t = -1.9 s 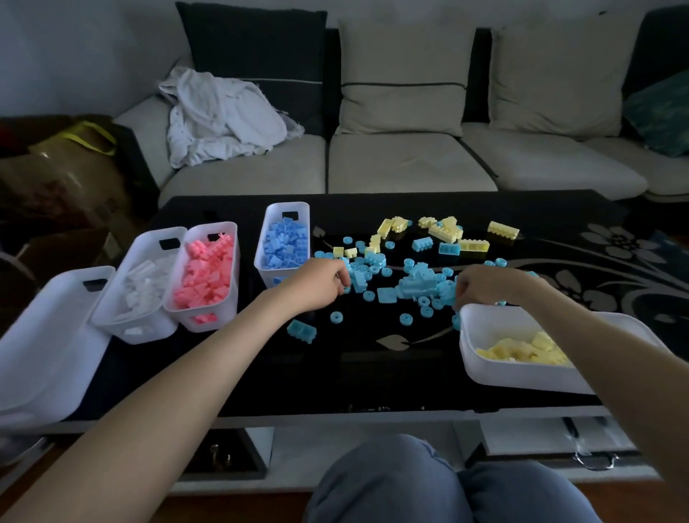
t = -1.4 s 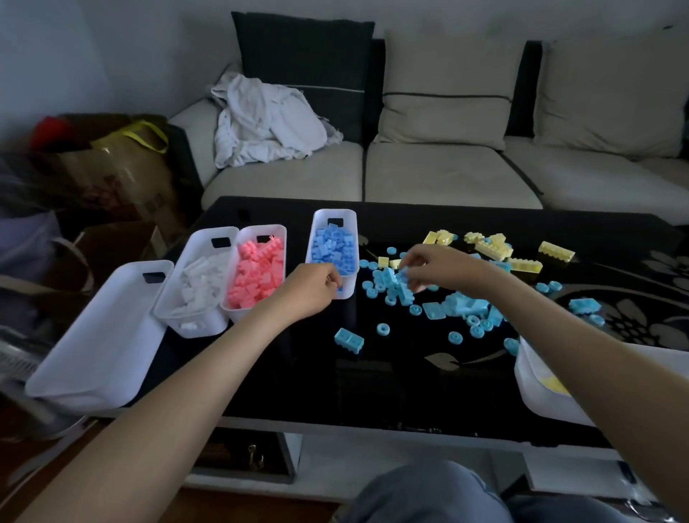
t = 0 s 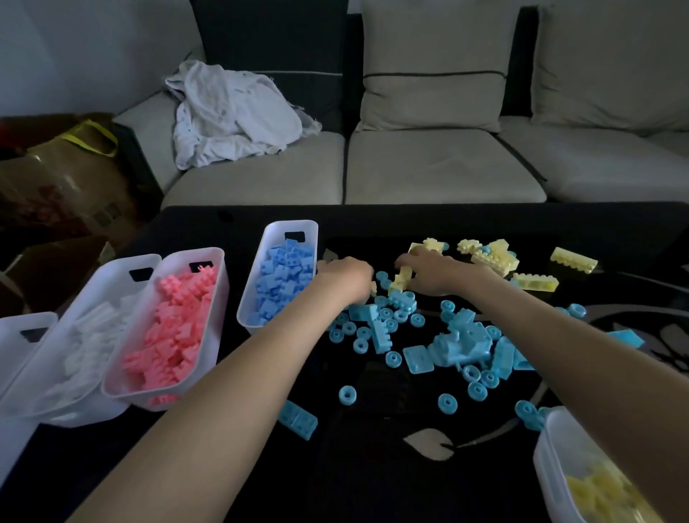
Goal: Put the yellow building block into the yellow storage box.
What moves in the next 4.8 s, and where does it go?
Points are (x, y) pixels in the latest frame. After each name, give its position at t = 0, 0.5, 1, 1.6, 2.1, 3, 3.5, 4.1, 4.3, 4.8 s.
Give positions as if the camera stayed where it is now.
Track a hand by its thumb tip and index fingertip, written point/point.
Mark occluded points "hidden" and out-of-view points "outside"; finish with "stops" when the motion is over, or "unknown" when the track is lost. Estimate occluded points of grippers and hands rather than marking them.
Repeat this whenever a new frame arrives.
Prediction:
long yellow brick: (535, 283) (535, 283) (535, 283) (535, 283) (535, 283) (526, 281) (521, 280) (686, 372) outside outside
small yellow blocks: (372, 287) (386, 290) (389, 274) outside hidden hidden hidden hidden hidden hidden
short yellow brick: (413, 250) (421, 276) (428, 269) outside hidden hidden hidden hidden hidden hidden
left hand: (355, 289)/(360, 280) (385, 289)/(380, 282) (387, 269)/(387, 267) (685, 493)/(680, 473) (608, 446)/(633, 430) (411, 277)/(417, 276) (447, 258)/(447, 265) (688, 439)/outside outside (579, 334)/(578, 339)
right hand: (409, 282)/(393, 263) (412, 290)/(401, 277) (430, 266)/(419, 265) outside (629, 345)/(599, 324) (458, 260)/(454, 256) (521, 280)/(514, 267) (675, 375)/(684, 367) outside (669, 350)/(640, 320)

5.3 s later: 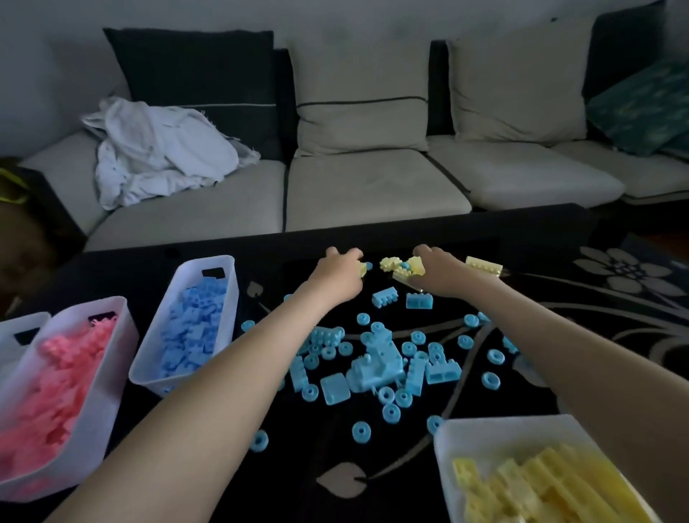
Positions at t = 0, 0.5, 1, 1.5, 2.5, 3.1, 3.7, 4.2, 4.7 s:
yellow studded brick: (484, 266) (484, 266) (484, 266) (484, 266) (484, 266) (473, 254) (433, 250) (437, 254) (620, 407)
wide long yellow brick: (407, 279) (411, 280) (457, 291) (595, 406) (599, 479) stops
knobby yellow block: (362, 267) (385, 272) (419, 279) (553, 452) hidden hidden hidden hidden hidden
small studded yellow block: (390, 263) (390, 263) (390, 263) (390, 263) (390, 263) (398, 264) (404, 260) (404, 259) (512, 400)
tiny yellow block: hidden hidden hidden (421, 260) (421, 260) (421, 260) (421, 260) (467, 291) (580, 365)
left hand: (347, 275)/(360, 249) (354, 274)/(359, 269) (430, 294)/(434, 278) (586, 496)/(590, 450) (397, 289)/(400, 281) (391, 265)/(400, 255) (401, 257)/(402, 246) (404, 261)/(402, 250) (528, 422)/(527, 383)
right hand: (408, 278)/(414, 251) (421, 286)/(430, 259) (473, 299)/(463, 292) (633, 425)/(602, 411) (479, 299)/(469, 272) (465, 261)/(468, 248) (433, 256)/(425, 236) (439, 253)/(436, 248) (556, 372)/(543, 365)

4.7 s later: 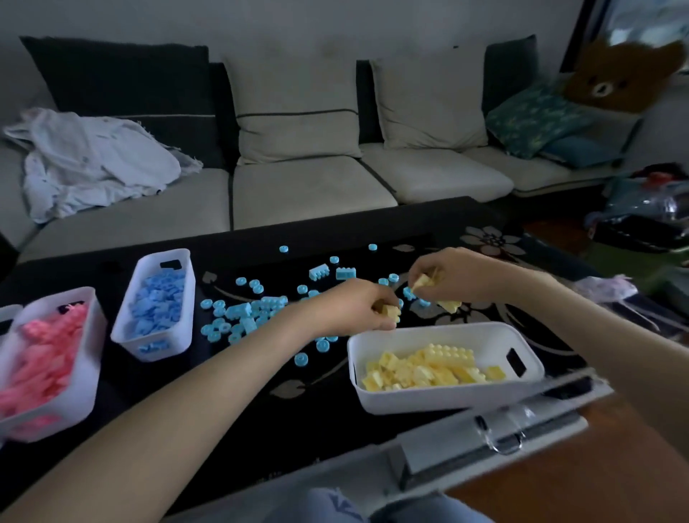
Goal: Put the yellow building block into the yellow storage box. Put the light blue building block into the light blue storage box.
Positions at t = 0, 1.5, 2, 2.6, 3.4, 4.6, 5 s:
white plastic storage box: hidden outside outside outside (146, 288) (113, 305) (159, 338)
flat light blue brick: (181, 406) (181, 406) (181, 406) (181, 406) (189, 392) (146, 292) (164, 321)
left hand: (397, 321)/(401, 303) (201, 343)/(221, 321) outside outside (123, 315)/(135, 291) (88, 310)/(119, 287) (112, 354)/(149, 326)
right hand: (412, 290)/(407, 288) (221, 329)/(217, 295) (42, 408)/(36, 370) (9, 390)/(37, 335) (177, 400)/(160, 382) (122, 272)/(131, 256) (186, 344)/(183, 333)

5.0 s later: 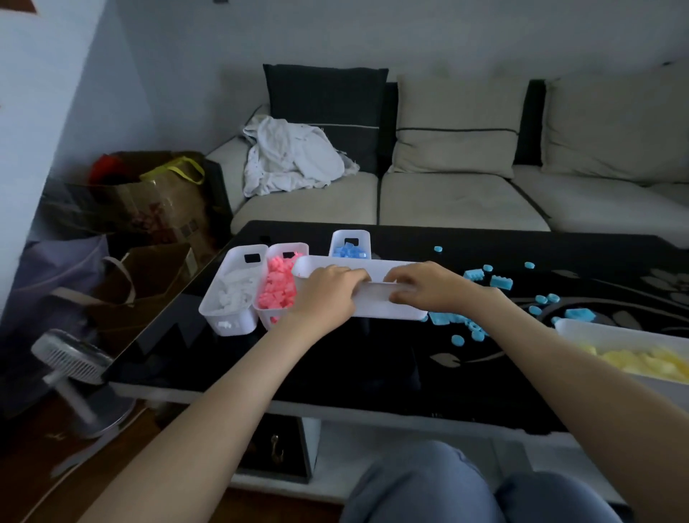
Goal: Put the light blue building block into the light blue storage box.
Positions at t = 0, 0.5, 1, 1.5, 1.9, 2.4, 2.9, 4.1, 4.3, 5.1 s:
white plastic storage box: (364, 288) (371, 338) stops
flat light blue brick: (362, 278) (374, 310) (387, 345) (387, 345) (387, 345) hidden hidden hidden hidden hidden
large light blue train-shaped block: hidden hidden (454, 310) (452, 285) (427, 295) (381, 342) stops
narrow light blue brick: (414, 305) (414, 305) (414, 305) (414, 305) hidden hidden hidden hidden (392, 280) hidden
short light blue brick: hidden hidden hidden hidden (382, 301) (348, 341) (348, 341) (348, 341) (348, 341) hidden
left hand: (347, 286)/(367, 275) (374, 336)/(373, 334) (408, 288)/(416, 270) (412, 284)/(410, 274) (387, 312)/(376, 297) (395, 279)/(399, 279) (394, 296)/(399, 280) (402, 275)/(410, 277) (394, 265)/(401, 269) (410, 323)/(421, 320)
right hand: (390, 295)/(385, 288) (413, 324)/(411, 314) (460, 313)/(458, 290) (444, 284)/(454, 275) (417, 295)/(418, 287) (412, 299)/(425, 270) (419, 292)/(426, 289) (421, 268)/(437, 282) (403, 271)/(416, 282) (439, 327)/(444, 297)

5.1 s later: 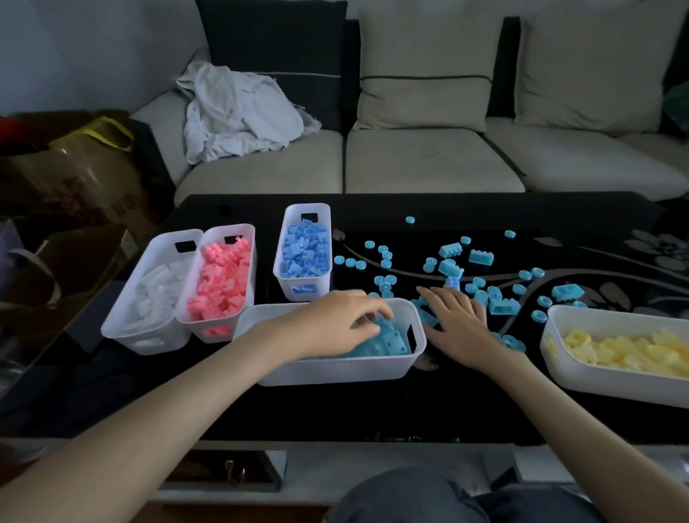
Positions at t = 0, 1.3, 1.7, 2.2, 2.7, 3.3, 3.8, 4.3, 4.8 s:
narrow light blue brick: (450, 269) (450, 269) (450, 269) hidden hidden (427, 271) stops
small blue block: (452, 284) (440, 273) (317, 248) hidden hidden hidden hidden hidden hidden
small blue block: hidden (433, 293) (433, 293) (433, 293) (433, 293) (433, 293) (361, 250) hidden hidden
left hand: (379, 325)/(392, 319) (317, 269)/(318, 277) (290, 249)/(297, 249) (387, 247)/(392, 250) (462, 301)/(438, 271) (401, 263)/(401, 266) (302, 234)/(316, 234) (344, 227)/(353, 226) (411, 273)/(414, 252)
right hand: (413, 319)/(418, 282) (445, 269)/(440, 264) (312, 252)/(308, 240) (415, 260)/(428, 228) (448, 265)/(442, 253) (423, 279)/(423, 263) (358, 252)/(356, 242) (428, 235)/(440, 212) (446, 261)/(438, 249)

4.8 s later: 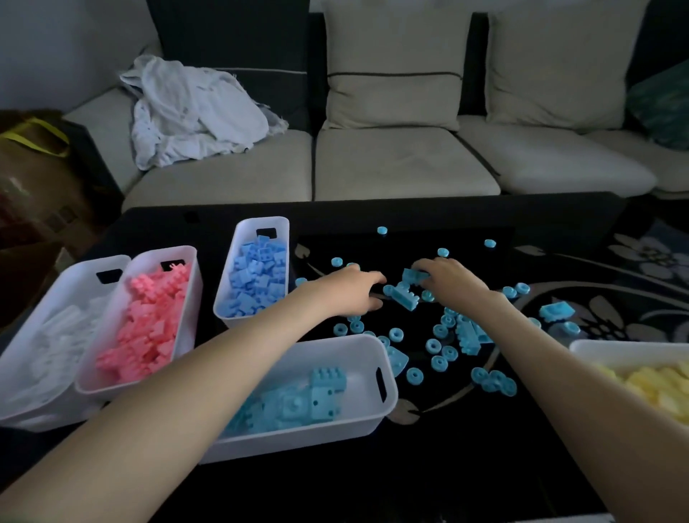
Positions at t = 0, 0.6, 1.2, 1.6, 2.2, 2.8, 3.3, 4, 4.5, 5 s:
white plastic storage box: (293, 399) (293, 399) (293, 399) (293, 399) (293, 399) (293, 399) (293, 399) (293, 399) (280, 411) (281, 417)
light blue studded brick: (415, 277) (444, 283) (365, 305) hidden hidden hidden hidden hidden hidden hidden
narrow light blue brick: (402, 295) (413, 302) (316, 303) hidden hidden hidden hidden hidden hidden hidden
light blue axle brick: (557, 312) (557, 312) (557, 312) (557, 312) (557, 312) (557, 312) (543, 307) (463, 291) hidden hidden
hollow light blue brick: (494, 334) (494, 334) hidden hidden (474, 347) (513, 336) (492, 323) (457, 303) hidden hidden
slim light blue brick: (467, 336) (467, 336) hidden hidden (455, 332) hidden hidden (402, 295) hidden hidden
left hand: (383, 298)/(386, 271) (419, 295)/(408, 290) (316, 317)/(311, 297) (310, 357)/(305, 350) (452, 336)/(450, 321) (458, 336)/(461, 304) (475, 334)/(472, 319) (420, 307)/(406, 284) (297, 377)/(287, 332) (277, 351)/(289, 341)
right hand: (423, 279)/(414, 265) (452, 283)/(444, 273) (377, 304)/(363, 287) (397, 308)/(380, 283) (491, 348)/(478, 332) (512, 338)/(518, 335) (556, 321)/(557, 307) (470, 296)/(466, 288) (339, 348)/(328, 324) (399, 351)/(398, 345)

